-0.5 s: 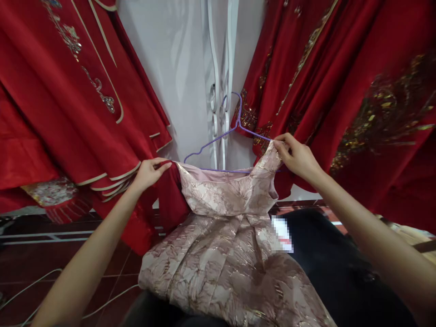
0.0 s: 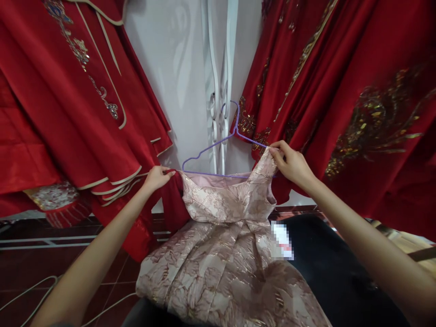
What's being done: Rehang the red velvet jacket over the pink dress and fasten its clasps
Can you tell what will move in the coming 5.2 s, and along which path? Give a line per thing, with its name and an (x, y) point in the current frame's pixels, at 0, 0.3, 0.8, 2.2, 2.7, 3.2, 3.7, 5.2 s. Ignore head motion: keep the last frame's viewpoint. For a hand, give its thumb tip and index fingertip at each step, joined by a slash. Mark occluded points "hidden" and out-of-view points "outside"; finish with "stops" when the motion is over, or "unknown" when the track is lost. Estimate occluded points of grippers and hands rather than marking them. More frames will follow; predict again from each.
pink brocade dress: (228, 242) (230, 240) (233, 241) (232, 241) (230, 258) stops
red velvet jacket: (174, 205) (172, 202) (174, 205) (178, 185) (203, 160) (218, 169) (226, 169) (227, 184)
left hand: (176, 172)/(173, 174) (173, 169)/(173, 170) (167, 175)/(170, 177) (184, 141)/(183, 140) (206, 120)/(208, 116) (189, 145)/(190, 144) (187, 151)/(187, 153) (218, 163)/(214, 165)
right hand: (271, 151)/(269, 151) (272, 150)/(270, 150) (280, 147)/(278, 146) (270, 150)/(268, 153) (237, 166)/(239, 165) (240, 162)/(244, 163) (254, 149)/(259, 142) (232, 190)/(233, 196)

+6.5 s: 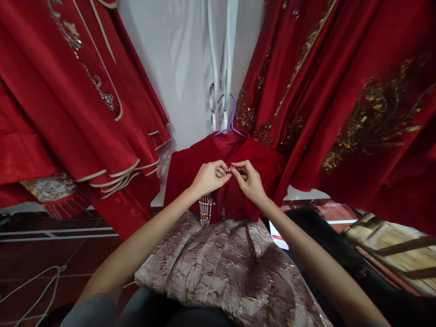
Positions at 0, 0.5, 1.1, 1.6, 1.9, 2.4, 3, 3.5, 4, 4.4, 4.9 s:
left hand: (230, 177)/(229, 174) (231, 175)/(231, 176) (234, 180)/(234, 177) (240, 183)/(243, 175) (236, 195)/(240, 193) (211, 191)/(204, 191) (207, 189)/(203, 189) (209, 191)/(207, 186) (207, 190)/(207, 186) (202, 188)/(202, 184) (206, 206)/(211, 206)
right hand: (233, 171)/(233, 168) (234, 174)/(235, 169) (239, 189)/(242, 172) (265, 201)/(267, 194) (253, 212)/(253, 200) (239, 204)/(237, 194) (213, 193)/(209, 187) (212, 189)/(211, 184) (213, 187)/(210, 185) (220, 187)/(218, 186) (219, 204)/(222, 203)

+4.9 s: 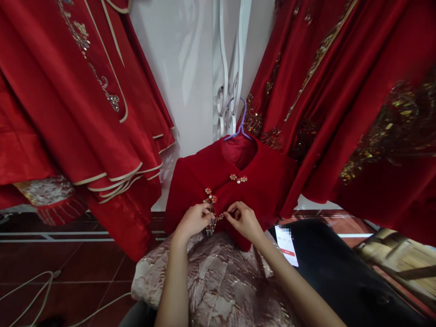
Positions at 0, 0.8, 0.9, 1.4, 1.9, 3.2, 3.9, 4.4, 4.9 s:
left hand: (210, 215)/(215, 215) (219, 226)/(213, 211) (220, 228)/(218, 215) (227, 225)/(225, 219) (217, 222)/(220, 219) (214, 221)/(214, 219) (220, 220)/(214, 220) (219, 220)/(213, 221) (211, 194)/(214, 193)
right hand: (224, 214)/(227, 213) (243, 207)/(247, 205) (244, 205)/(247, 204) (243, 208)/(242, 205) (229, 216)/(225, 212) (235, 213)/(233, 208) (222, 219)/(223, 218) (220, 222)/(222, 220) (233, 237)/(234, 230)

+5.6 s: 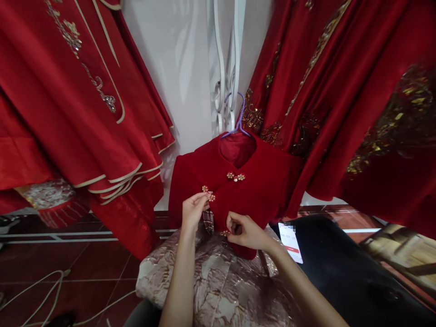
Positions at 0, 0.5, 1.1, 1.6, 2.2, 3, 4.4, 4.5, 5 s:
pink brocade dress: (225, 256) (225, 256) (225, 256) (225, 256) (225, 256) (225, 256) (233, 250) (232, 250) (235, 248)
red velvet jacket: (231, 187) (232, 188) (236, 190) (237, 190) (238, 191) (235, 162) (178, 204) (178, 204) (182, 198)
left hand: (211, 194)/(210, 194) (210, 192)/(204, 191) (239, 178)/(238, 176) (239, 177)/(246, 178) (224, 176)/(232, 163) (177, 142)/(175, 138) (163, 187)/(161, 183) (169, 184)/(164, 183) (191, 157)/(194, 156)
right hand: (231, 238)/(232, 231) (237, 239)/(238, 233) (249, 244)/(244, 236) (249, 218)/(245, 214) (249, 192)/(247, 187) (269, 162)/(289, 147) (282, 157)/(285, 157) (282, 161)/(287, 160) (290, 158)/(287, 160)

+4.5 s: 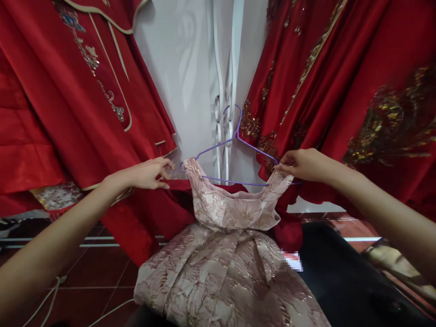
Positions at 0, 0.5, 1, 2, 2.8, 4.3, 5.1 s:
pink brocade dress: (228, 249) (232, 248) (230, 246) (231, 259) (241, 264) (236, 247) (235, 247)
red velvet jacket: (178, 207) (183, 202) (176, 207) (194, 216) (212, 221) (179, 206) (191, 202)
purple wire hanger: (237, 139) (237, 139) (237, 139) (237, 139) (238, 138) (247, 133) (243, 136)
left hand: (171, 187)/(167, 187) (192, 163)/(195, 162) (171, 178)/(168, 179) (213, 198)/(216, 197) (240, 197)/(239, 198) (185, 171)/(185, 172) (211, 168)/(208, 172)
right hand: (277, 167)/(282, 167) (284, 165)/(282, 167) (296, 191)/(297, 197) (315, 176)/(314, 176) (287, 157)/(284, 159) (290, 155)/(294, 159) (282, 157)/(286, 162)

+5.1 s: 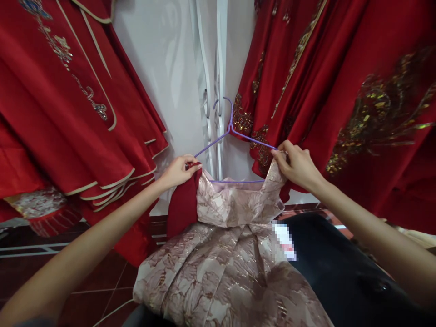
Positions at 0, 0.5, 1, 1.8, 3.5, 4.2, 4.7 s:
red velvet jacket: (183, 202) (171, 203) (198, 152) (197, 164) (225, 168) (229, 169) (230, 171)
left hand: (201, 166)/(199, 171) (160, 163)/(154, 164) (199, 111)/(196, 110) (200, 133)/(199, 138) (187, 156)/(185, 160) (172, 160)/(178, 155) (180, 158)/(177, 155)
right hand: (272, 152)/(276, 156) (272, 149)/(276, 155) (262, 153)/(261, 160) (223, 173)/(218, 175) unknown

